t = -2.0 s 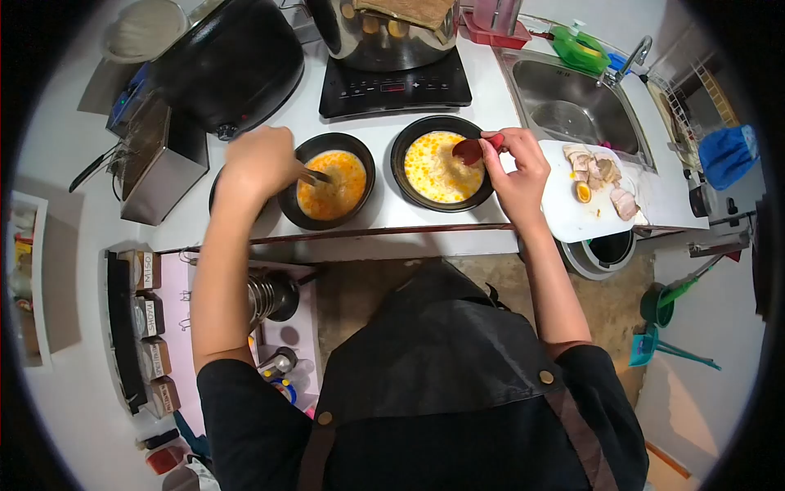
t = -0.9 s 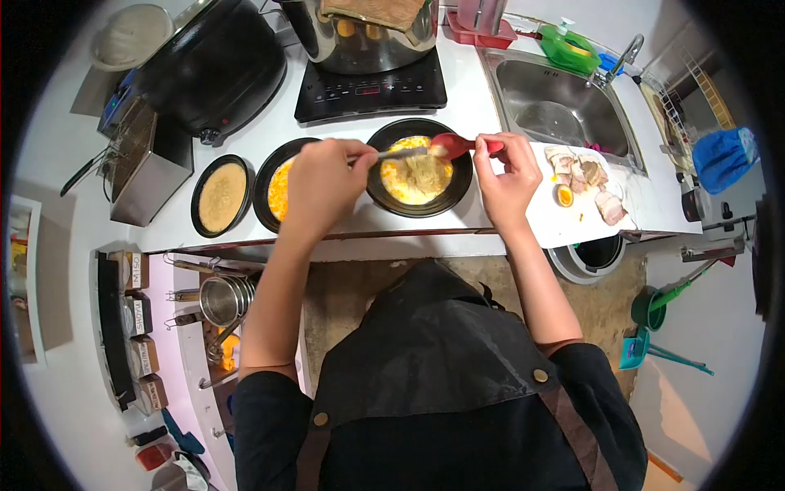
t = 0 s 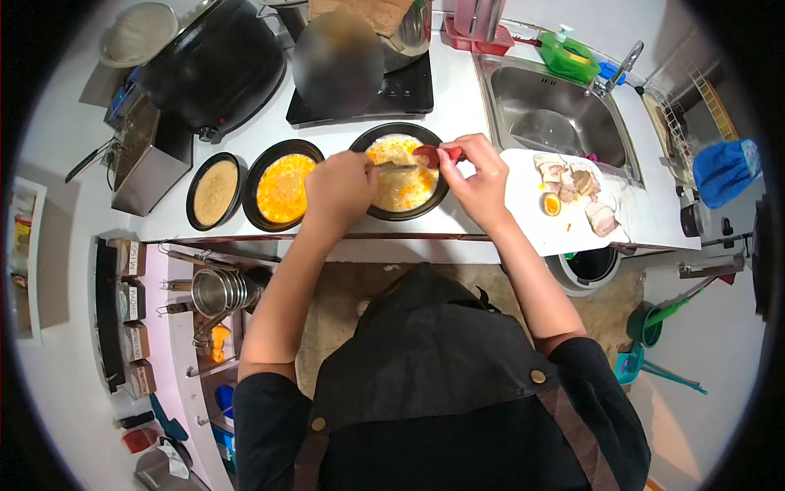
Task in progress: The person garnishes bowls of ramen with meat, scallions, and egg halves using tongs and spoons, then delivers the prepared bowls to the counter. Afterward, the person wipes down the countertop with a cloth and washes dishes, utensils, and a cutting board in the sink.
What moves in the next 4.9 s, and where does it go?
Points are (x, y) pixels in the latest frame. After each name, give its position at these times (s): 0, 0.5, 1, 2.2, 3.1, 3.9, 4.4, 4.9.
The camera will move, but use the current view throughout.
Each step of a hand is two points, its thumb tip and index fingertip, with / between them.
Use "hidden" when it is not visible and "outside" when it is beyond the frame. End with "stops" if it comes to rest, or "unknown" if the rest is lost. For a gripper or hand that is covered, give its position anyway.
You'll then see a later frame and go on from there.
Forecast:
metal tongs: (390, 166) (372, 188) (372, 167) (389, 137) (326, 198) (333, 228) (519, 211) (516, 153)
red spoon: (438, 156) (448, 166) (445, 158) (444, 175) (480, 145) hidden hidden hidden
bunch of noodles: (395, 179) (383, 177) (387, 160) (401, 161) hidden hidden hidden hidden
left hand: (372, 169)/(366, 170) (362, 198)/(359, 186) (357, 177)/(350, 171) (369, 126)/(361, 129) (304, 221)/(301, 211) (305, 251)/(312, 247) (495, 214)/(493, 224) (498, 150)/(496, 159)
right hand: (443, 155)/(445, 148) (459, 173)/(464, 167) (459, 170)/(464, 162) (449, 167)/(453, 168) (524, 148)/(527, 156) (488, 141)/(496, 122) (567, 335)/(571, 328) (622, 233)/(623, 224)

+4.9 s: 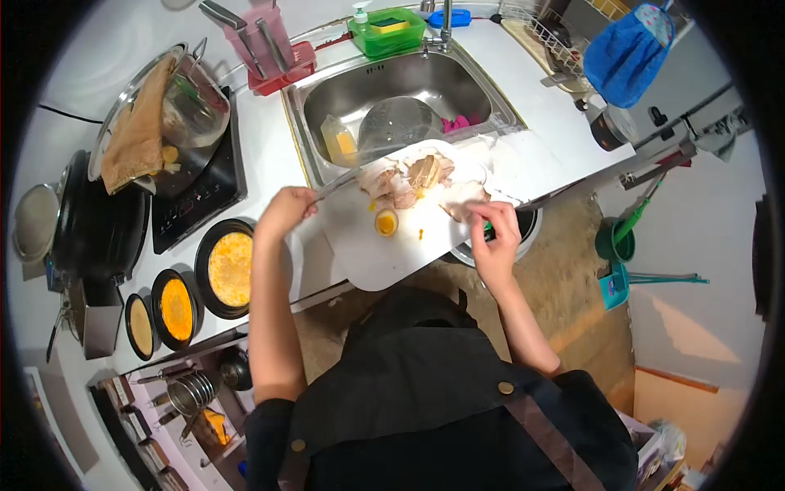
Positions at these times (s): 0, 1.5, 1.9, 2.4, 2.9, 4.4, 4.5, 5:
metal tongs: (335, 185) (140, 275) (131, 337) (121, 334) (225, 224) (207, 278) (199, 274) (369, 170)
pale pork slices: (385, 182) (158, 260) (137, 331) stops
browned pork slices: (428, 171) (428, 171) (428, 171) (428, 171) (428, 171) (232, 273) stops
left hand: (312, 195)/(318, 203) (131, 298)/(135, 289) (126, 354)/(129, 350) (114, 348)/(115, 346) (193, 242)/(202, 233) (189, 290)/(192, 286) (177, 287)/(180, 281) (341, 164)/(340, 166)
right hand: (479, 219)/(474, 209) (354, 167)/(349, 163) (282, 229)/(280, 220) (286, 245)/(285, 236) (467, 215)/(468, 207) (445, 198)/(440, 187) (452, 205)/(446, 195) (521, 223)/(523, 217)

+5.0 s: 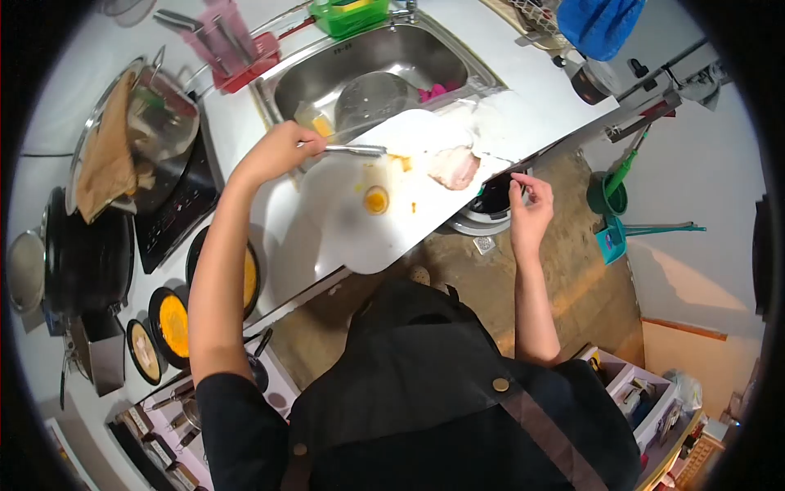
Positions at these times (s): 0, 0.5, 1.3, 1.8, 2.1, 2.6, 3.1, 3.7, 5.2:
metal tongs: (350, 149) (422, 144) (163, 341) (126, 401) (146, 485) outside outside outside (160, 409)
pink pork slices: (455, 168) (449, 155) (174, 328) (175, 317) stops
white scallion container: hidden hidden hidden hidden hidden (131, 483) (130, 483) (125, 490) (152, 429)
left hand: (319, 147)/(319, 149) (400, 141)/(399, 140) (157, 356)/(158, 349) (133, 416)/(128, 410) (158, 486)/(160, 490) outside outside outside (160, 419)/(159, 416)
right hand: (515, 183)/(517, 177) (508, 175)/(506, 169) (311, 271)/(310, 258) (259, 291)/(259, 277) (143, 368)/(138, 362) (143, 470)/(137, 472) (140, 475)/(136, 474) (135, 482)/(133, 481) (187, 415)/(157, 408)

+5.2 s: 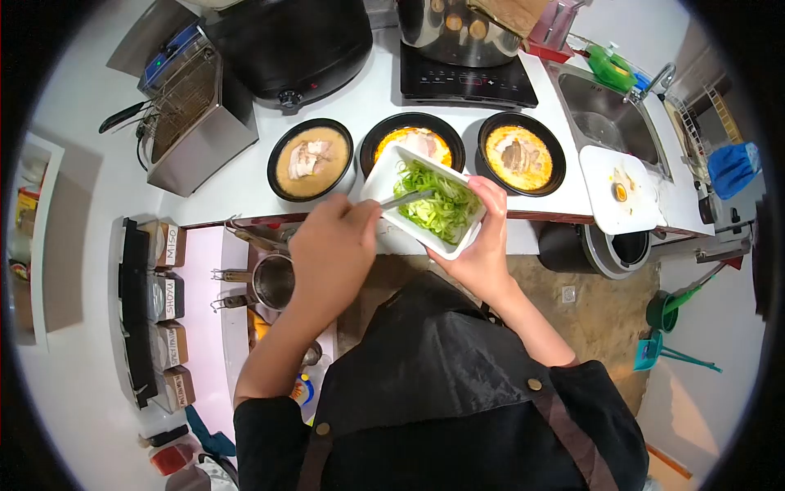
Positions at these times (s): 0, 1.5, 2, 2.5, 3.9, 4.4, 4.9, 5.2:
metal tongs: (402, 200) (292, 164) (284, 155) (399, 180) (395, 139) (421, 170) (502, 195) (578, 169)
white scallion container: (426, 200) (375, 171) (377, 169) (402, 210) (477, 207) (472, 203) (535, 211) (606, 200)
left hand: (374, 214)/(368, 211) (275, 177)/(272, 174) (264, 170)/(262, 166) (375, 198)/(379, 181) (377, 135)/(373, 134) (396, 164)/(406, 151) (480, 181)/(483, 171) (559, 155)/(560, 149)
right hand: (432, 236)/(474, 182) (390, 207)/(434, 147) (391, 206)/(435, 147) (422, 250)/(440, 173) (471, 245)/(530, 189) (465, 246)/(532, 187) (518, 255)/(581, 201) (584, 237)/(630, 187)

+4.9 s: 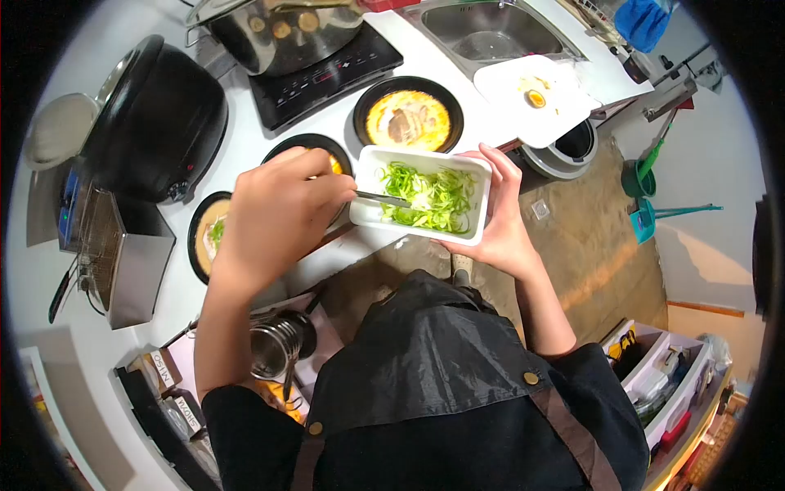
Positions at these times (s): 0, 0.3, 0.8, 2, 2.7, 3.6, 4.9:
metal tongs: (378, 198) (454, 114) (405, 101) (488, 94) (426, 97) (492, 75) (530, 97)
white scallion container: (421, 195) (493, 137) hidden (517, 100) (519, 98) (512, 103) (519, 106)
left hand: (346, 198)/(343, 185) (421, 114)/(419, 106) (384, 104)/(375, 107) (476, 96)/(465, 94) (409, 101)/(400, 107) (476, 89)/(469, 87) (512, 104)/(508, 100)
right hand: (438, 239)/(479, 146) (508, 176)/(535, 95) unknown

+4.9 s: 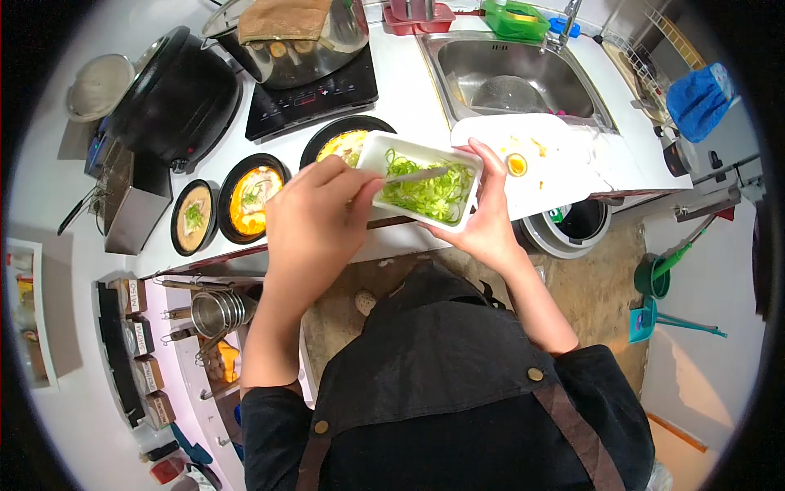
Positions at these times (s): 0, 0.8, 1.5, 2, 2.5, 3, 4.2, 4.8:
metal tongs: (407, 177) (319, 157) (485, 169) (501, 169) (288, 184) (186, 249) hidden (115, 355)
boiled egg half: (516, 164) (516, 164) (516, 164) (526, 165) (298, 146) (186, 238) hidden (106, 337)
white scallion container: (420, 180) (465, 183) (626, 212) (629, 241) (561, 159) (376, 187) (131, 325) (111, 352)
left hand: (373, 185)/(370, 179) (291, 170)/(287, 172) (457, 178)/(453, 187) (478, 177)/(482, 189) (261, 214)/(279, 213) (174, 265)/(183, 267) (156, 347)/(146, 337) (99, 355)/(94, 350)
right hand: (426, 220)/(472, 139) (466, 217)/(527, 151) (614, 230)/(672, 237) (618, 261)/(670, 267) (563, 186)/(624, 167) (371, 222)/(456, 178) (143, 331)/(122, 297) (119, 362)/(102, 327)

